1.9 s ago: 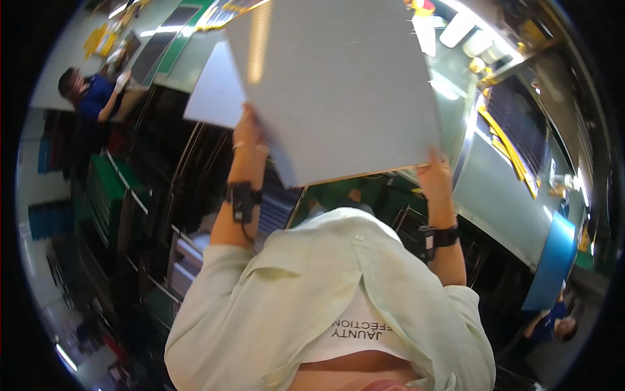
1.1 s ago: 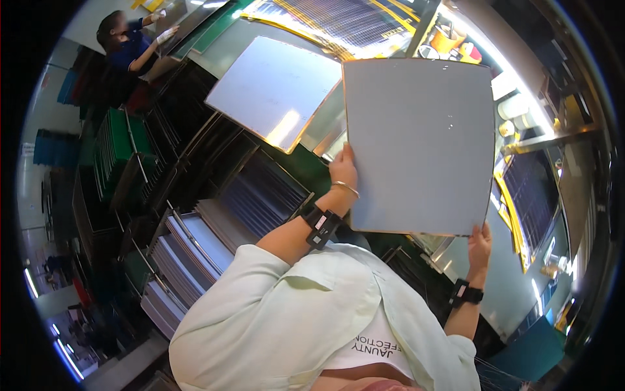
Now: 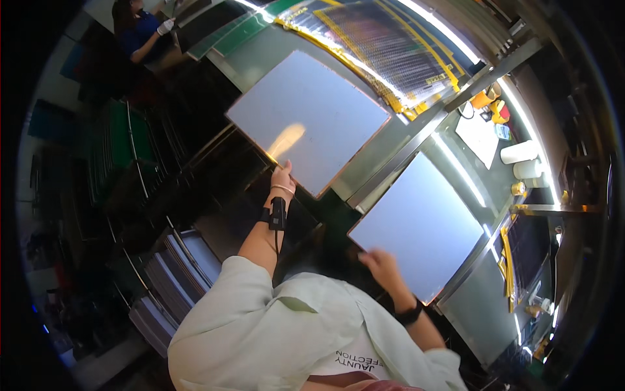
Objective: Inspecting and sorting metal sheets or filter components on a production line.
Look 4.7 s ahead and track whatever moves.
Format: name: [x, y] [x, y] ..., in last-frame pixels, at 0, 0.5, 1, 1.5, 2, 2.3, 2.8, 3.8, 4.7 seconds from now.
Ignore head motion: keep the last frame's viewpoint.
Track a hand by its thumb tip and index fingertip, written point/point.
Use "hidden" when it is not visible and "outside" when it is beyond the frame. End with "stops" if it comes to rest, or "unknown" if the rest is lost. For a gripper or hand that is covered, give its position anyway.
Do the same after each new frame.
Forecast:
clear film with faint markings: [309, 119] [313, 122] [302, 116] [311, 36] [444, 241] [415, 245] [425, 243] [421, 236] [421, 235]
left hand: [288, 158]/[288, 164] [289, 160]/[294, 160] [269, 155]/[288, 156] [279, 152]/[280, 155] [333, 181]/[344, 200] [337, 226]/[335, 225] [408, 162]/[408, 163] [408, 157]/[406, 154] [410, 162]/[417, 152]
right hand: [360, 261]/[366, 259] [313, 207]/[312, 185] [318, 169]/[319, 169] [426, 111]/[416, 104] [455, 288]/[465, 276] [421, 311]/[429, 300] [421, 303]/[420, 306] stops

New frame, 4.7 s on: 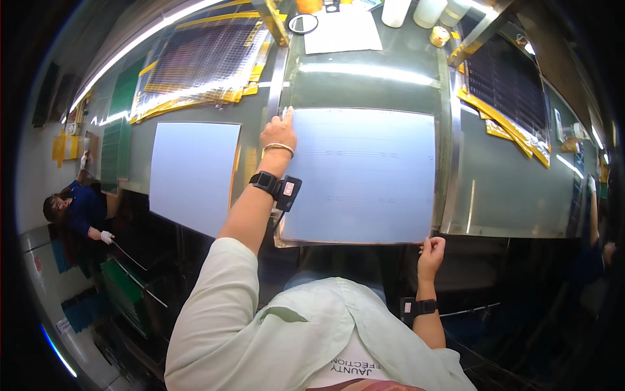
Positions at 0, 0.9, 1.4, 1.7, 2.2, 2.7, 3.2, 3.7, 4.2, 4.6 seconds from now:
pale copper-edged panel: [359, 176] [359, 176] [357, 170] [346, 169] [378, 151] [350, 170] stops
pale copper-edged panel: [193, 174] [193, 174] [193, 174] [193, 174] [200, 169] [169, 143] [204, 207] [193, 207] [203, 311] [241, 276]
clear film with faint markings: [359, 178] [354, 178] [357, 170] [348, 167] hidden hidden hidden hidden hidden hidden
clear film with wavy pattern: hidden hidden hidden hidden hidden [146, 173] [191, 223] [163, 238] [151, 189] [234, 170]
left hand: [291, 126]/[289, 111] [289, 130]/[277, 111] [287, 230]/[292, 238] [255, 223]/[266, 230] [208, 221]/[207, 213] [194, 237]/[194, 218] [203, 255]/[208, 231] [186, 246]/[186, 242] [204, 340]/[204, 336] [242, 289]/[243, 289]
right hand: [426, 240]/[430, 241] [416, 200]/[429, 177] [378, 254]/[374, 225] [418, 208]/[402, 196] [422, 106]/[420, 96] [188, 119]/[191, 106] [255, 272]/[234, 259] [211, 253]/[210, 250] [110, 109]/[117, 87] [444, 190]/[429, 167]

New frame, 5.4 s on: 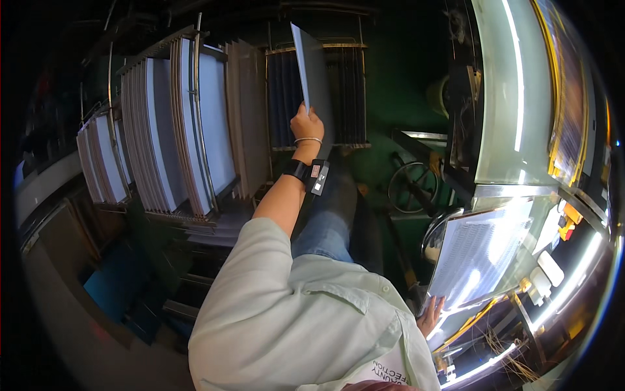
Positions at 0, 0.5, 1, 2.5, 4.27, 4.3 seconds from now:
pale copper-edged panel: [312, 90] [320, 88] [325, 80] hidden hidden hidden
clear film with wavy pattern: [478, 252] [478, 251] [479, 251] [458, 238] [467, 248] [466, 248]
left hand: [313, 107]/[310, 101] [317, 107]/[315, 101] [325, 107]/[321, 99] [435, 189]/[424, 187] [443, 195]/[445, 189] [444, 196]/[446, 189]
right hand: [430, 310]/[434, 297] [429, 310]/[434, 298] [428, 310]/[433, 298] [402, 301]/[399, 298] [413, 305]/[409, 307] [412, 305]/[409, 307]

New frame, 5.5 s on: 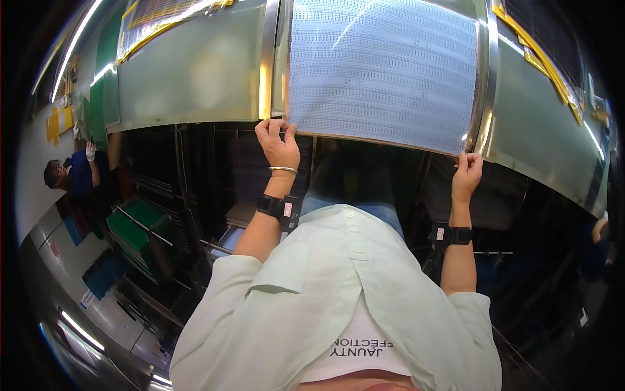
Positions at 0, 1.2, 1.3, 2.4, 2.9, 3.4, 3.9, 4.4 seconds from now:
left hand: [292, 125]/[284, 126] [314, 22]/[294, 1] [312, 15]/outside [279, 117]/[284, 117] [226, 143]/[235, 130] [377, 257]/[380, 252] [388, 261]/[395, 258] [374, 263]/[382, 254]
right hand: [463, 153]/[464, 157] [460, 39]/[472, 25] [460, 39]/[473, 25] [462, 150]/[456, 136] unknown

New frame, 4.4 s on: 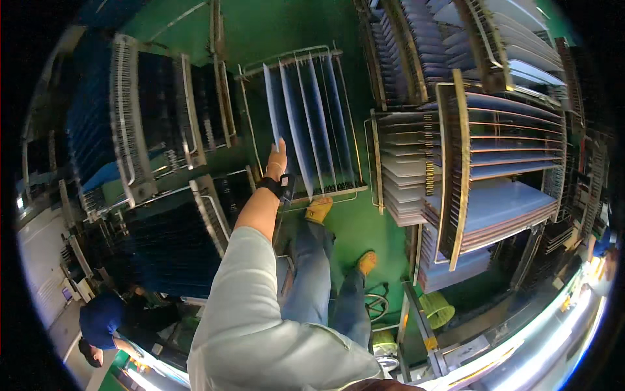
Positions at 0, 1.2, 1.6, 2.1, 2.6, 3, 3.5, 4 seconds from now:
perforated pale panel: [276, 115] [368, 127] [537, 312] outside outside outside outside [377, 367]
right hand: [383, 378]/[382, 378] [474, 222]/[424, 188] [483, 379]/[489, 363] outside outside outside outside [361, 390]/outside

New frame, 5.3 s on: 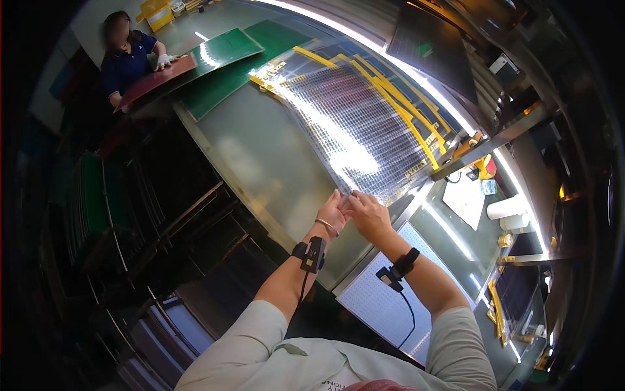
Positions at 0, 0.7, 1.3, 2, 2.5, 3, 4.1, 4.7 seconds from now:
clear film with black grid pattern: [353, 132] [356, 125] [353, 77] [455, 271] [400, 305] [430, 316] [425, 307] [427, 304]
left hand: [334, 189]/[344, 188] [350, 192]/[352, 195] [340, 196]/[341, 199] [278, 189]/[308, 187] [316, 245]/[315, 247] [391, 212]/[391, 212] [379, 203]/[373, 200] [395, 222]/[397, 211]
right hand: [350, 212]/[353, 200] [368, 185]/[367, 184] [431, 72]/[425, 65] [482, 327]/[491, 317] [409, 360]/[409, 357] [422, 365]/[420, 366] stops

